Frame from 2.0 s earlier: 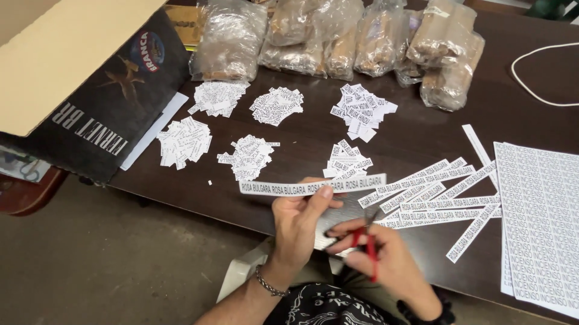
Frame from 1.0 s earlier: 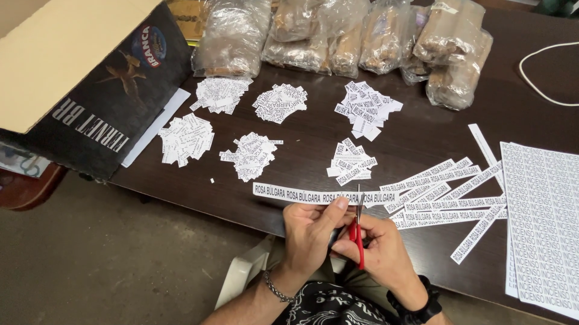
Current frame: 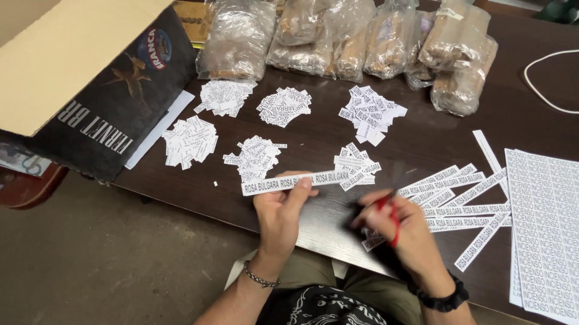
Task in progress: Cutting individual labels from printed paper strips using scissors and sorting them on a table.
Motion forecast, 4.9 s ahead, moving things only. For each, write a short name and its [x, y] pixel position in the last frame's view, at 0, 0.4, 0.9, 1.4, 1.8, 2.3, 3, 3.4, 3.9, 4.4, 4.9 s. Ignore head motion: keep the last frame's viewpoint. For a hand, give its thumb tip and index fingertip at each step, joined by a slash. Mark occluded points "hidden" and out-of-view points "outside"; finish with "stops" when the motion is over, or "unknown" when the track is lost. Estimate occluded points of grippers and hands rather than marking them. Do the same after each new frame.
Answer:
red-handled scissors: [391, 208] [346, 225] [347, 225] [389, 195] [392, 180] [397, 174] [351, 221] [352, 218] [352, 217] [403, 214] [503, 244]
ROSA BULGARA paper strip: [295, 182] [327, 193] [328, 195] [320, 198] [327, 190] [325, 186] [343, 174] [353, 187] [352, 189] [341, 178] hidden
left hand: [310, 181]/[318, 189] [340, 193]/[348, 200] [341, 193]/[347, 216] [349, 199]/[352, 191] [339, 193]/[341, 188] [339, 184]/[341, 186] [328, 180]/[329, 182] [338, 189]/[340, 196] [337, 189]/[339, 198] [345, 182]/[336, 203] [364, 207]/[374, 183]
right hand: [364, 216]/[360, 203] [322, 240]/[333, 239] [323, 238]/[326, 237] [356, 201]/[359, 189] [358, 189]/[368, 170] [360, 185]/[371, 165] [329, 239]/[330, 225] [329, 231]/[326, 219] [328, 231]/[327, 225] [398, 211]/[375, 221] [502, 258]/[458, 247]

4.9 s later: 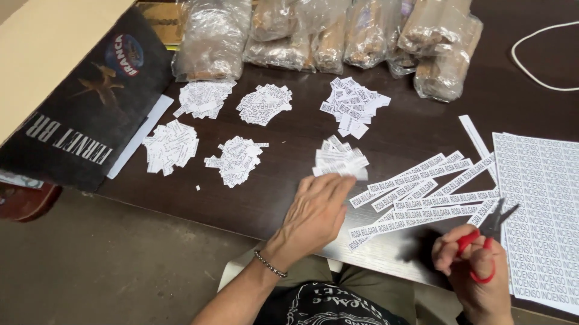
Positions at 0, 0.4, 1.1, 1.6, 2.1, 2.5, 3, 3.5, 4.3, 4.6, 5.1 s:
red-handled scissors: [485, 235] [488, 233] [485, 236] [399, 230] [454, 218] [452, 239] [549, 261] [554, 258] [559, 256] stops
ROSA BULGARA paper strip: [397, 179] [405, 177] [412, 174] [367, 187] [382, 218] [353, 220] [439, 219] [441, 220] stops
ROSA BULGARA paper strip: hidden hidden [447, 168] [416, 152] stops
pile of cut ROSA BULGARA labels: [340, 160] [332, 149] [332, 149] [332, 149] [332, 149] [332, 149] [336, 148] [328, 170] [337, 176] stops
left hand: [344, 203]/[354, 179] [367, 193]/[383, 174] [354, 178]/[368, 164] [333, 241]/[338, 232] [304, 223]/[307, 219] [289, 207]/[278, 194] [342, 187]/[336, 147] [340, 204]/[332, 178] [337, 110]/[349, 98] [330, 99]/[325, 81] [331, 130]/[349, 119]
right hand: [483, 250]/[442, 239] [491, 245]/[446, 238] [478, 243]/[442, 236] [366, 239]/[359, 212] [418, 226]/[419, 192] [415, 248]/[418, 213] [504, 255]/[517, 232] [515, 256]/[521, 232] [518, 256]/[522, 232] stops

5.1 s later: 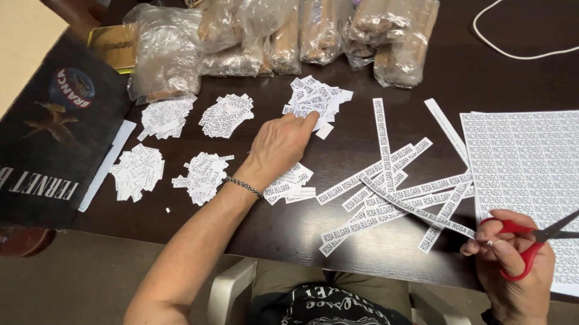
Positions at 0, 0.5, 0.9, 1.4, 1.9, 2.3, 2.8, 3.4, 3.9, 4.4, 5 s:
small blank white label: [325, 131] [325, 131] [325, 131] [325, 131] [325, 131] [325, 131] [325, 131] [325, 131] [325, 131] [325, 131] [319, 148]
left hand: [293, 134]/[308, 120] [304, 144]/[303, 130] [283, 132]/[307, 124] [291, 136]/[322, 121] [313, 137]/[339, 123] [307, 139]/[334, 128] [308, 141]/[330, 138] [309, 137]/[338, 135] [311, 132]/[333, 129] [313, 141]/[317, 142] [314, 149]/[311, 149]

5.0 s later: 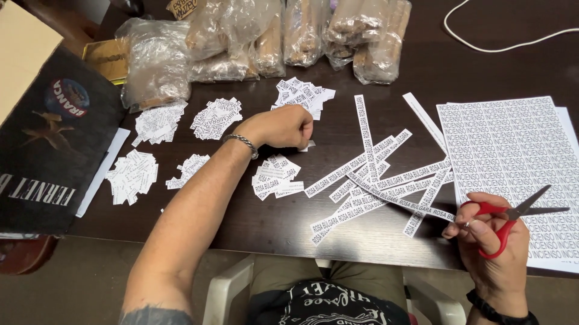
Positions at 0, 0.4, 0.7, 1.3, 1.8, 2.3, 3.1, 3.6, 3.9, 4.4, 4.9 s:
small blank white label: [308, 144] [303, 139] [306, 144] [317, 144] [317, 144] [317, 144] [317, 144] [316, 147] [314, 129] hidden hidden
left hand: [302, 145]/[299, 145] [303, 130]/[289, 128] [305, 151]/[300, 146] [284, 138]/[313, 126] [274, 96]/[294, 88] [277, 92]/[298, 83] [299, 162]/[298, 145] [311, 147]/[309, 135] [317, 138]/[315, 127] [286, 181]/[281, 159] [293, 193]/[286, 154]

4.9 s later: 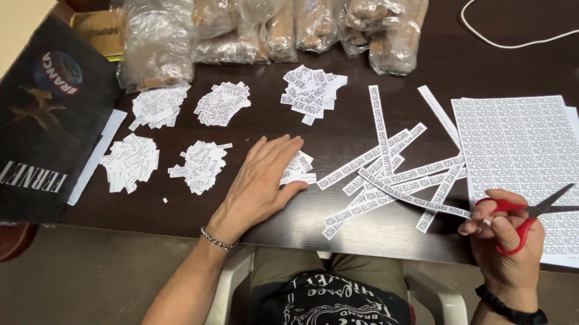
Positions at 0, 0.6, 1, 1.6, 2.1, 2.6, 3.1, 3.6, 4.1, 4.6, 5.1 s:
red-handled scissors: [527, 214] [450, 230] [385, 201] [310, 214] [295, 208] [292, 207] [291, 201] [322, 171] [295, 213] [294, 204] [311, 190]
ROSA BULGARA paper strip: [413, 200] [345, 221] [288, 203] [237, 179] [241, 188] [240, 186] [240, 181] [243, 192] [245, 173] [263, 179] [248, 183]
left hand: [308, 186]/[302, 144] [328, 260]/[364, 198] [316, 215]/[319, 209] [254, 171]/[262, 160] [262, 178]/[266, 188] [260, 178]/[264, 189] [261, 172]/[263, 184] [275, 182]/[276, 184] [254, 172]/[263, 170] [274, 178]/[290, 193] [276, 176]/[282, 166]
right hand: [493, 216]/[490, 196] [400, 262]/[393, 208] [354, 237]/[344, 192] [292, 235]/[287, 212] [272, 233]/[273, 219] [269, 229]/[271, 218] [271, 219]/[272, 220] [289, 186]/[297, 165] [278, 233]/[275, 217] [272, 225]/[279, 227] [286, 199]/[285, 192]

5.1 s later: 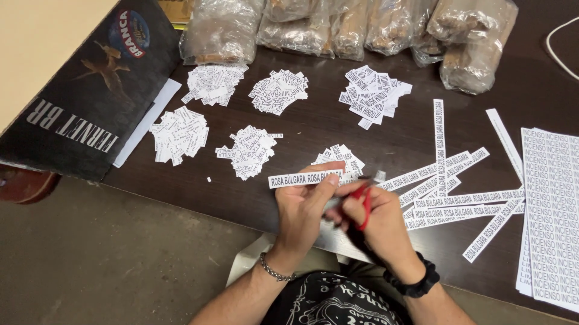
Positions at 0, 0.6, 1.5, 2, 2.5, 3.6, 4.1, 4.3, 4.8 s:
red-handled scissors: [364, 197] [402, 188] [350, 215] [351, 206] [480, 283] [468, 266] [490, 240] [493, 240] [460, 233]
ROSA BULGARA paper strip: [306, 179] [320, 171] [347, 184] [327, 176] hidden hidden hidden hidden hidden
ROSA BULGARA paper strip: [421, 173] [421, 173] [421, 173] [421, 173] [421, 173] [427, 192] [391, 204] [369, 208] [312, 185]
left hand: [339, 178]/[344, 168] [308, 172]/[314, 169] [335, 183]/[326, 207] [333, 173]/[330, 191] [345, 200]/[318, 209] [358, 196]/[369, 187] [313, 233]/[306, 235] [310, 246]/[294, 218] [332, 184]/[342, 191]
right hand: [337, 201]/[335, 193] [368, 197]/[364, 186] [324, 230]/[323, 224] [340, 213]/[330, 228] [494, 269]/[442, 286] [459, 297]/[421, 238] [461, 252]/[449, 194] [465, 253]/[451, 192] [415, 235]/[412, 203]

